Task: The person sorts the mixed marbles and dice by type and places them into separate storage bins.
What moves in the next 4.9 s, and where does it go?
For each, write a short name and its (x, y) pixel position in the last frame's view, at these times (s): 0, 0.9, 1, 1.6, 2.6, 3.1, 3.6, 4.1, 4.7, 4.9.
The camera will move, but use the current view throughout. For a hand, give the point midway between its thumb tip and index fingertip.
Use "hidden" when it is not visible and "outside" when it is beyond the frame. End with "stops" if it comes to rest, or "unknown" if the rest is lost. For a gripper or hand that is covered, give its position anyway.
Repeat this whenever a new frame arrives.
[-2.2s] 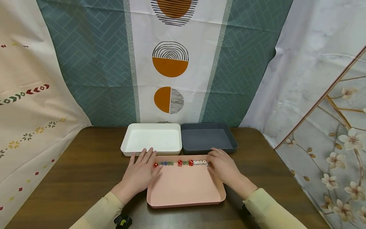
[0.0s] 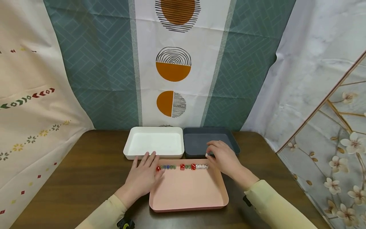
small white die: (206, 155) (201, 147) (200, 146) (195, 144) (191, 145) stops
right hand: (206, 156) (200, 148) (199, 148) (194, 145) (190, 145) (189, 145) (189, 146) (188, 143) (190, 142) (192, 144)

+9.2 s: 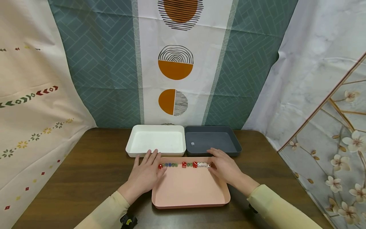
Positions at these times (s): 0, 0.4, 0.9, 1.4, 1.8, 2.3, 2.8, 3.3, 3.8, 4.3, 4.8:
small white die: (209, 165) (209, 166) (209, 165) (208, 164) (208, 159) (207, 154) (205, 147) (202, 143) (200, 142) (198, 143) (197, 143)
right hand: (208, 168) (208, 168) (208, 168) (206, 166) (207, 162) (207, 156) (204, 149) (200, 145) (199, 144) (197, 145) (195, 145)

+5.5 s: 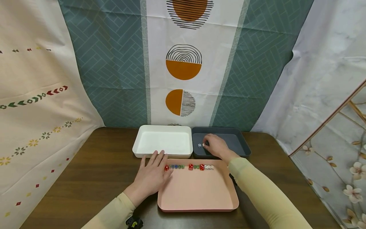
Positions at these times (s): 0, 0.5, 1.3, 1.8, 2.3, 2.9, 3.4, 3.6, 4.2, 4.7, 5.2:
right hand: (202, 146) (202, 146) (205, 146) (206, 148) (208, 151) (211, 157) (212, 162) (212, 165) (212, 168) stops

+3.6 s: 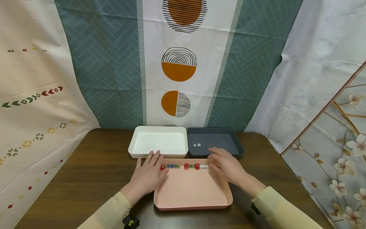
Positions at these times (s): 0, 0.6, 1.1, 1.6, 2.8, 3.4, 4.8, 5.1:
small white die: (208, 166) (208, 166) (208, 166) (208, 166) (207, 167) (207, 166) (210, 161) (211, 157)
right hand: (207, 163) (207, 167) (206, 168) (206, 169) (206, 172) (207, 172) (209, 163) (209, 159)

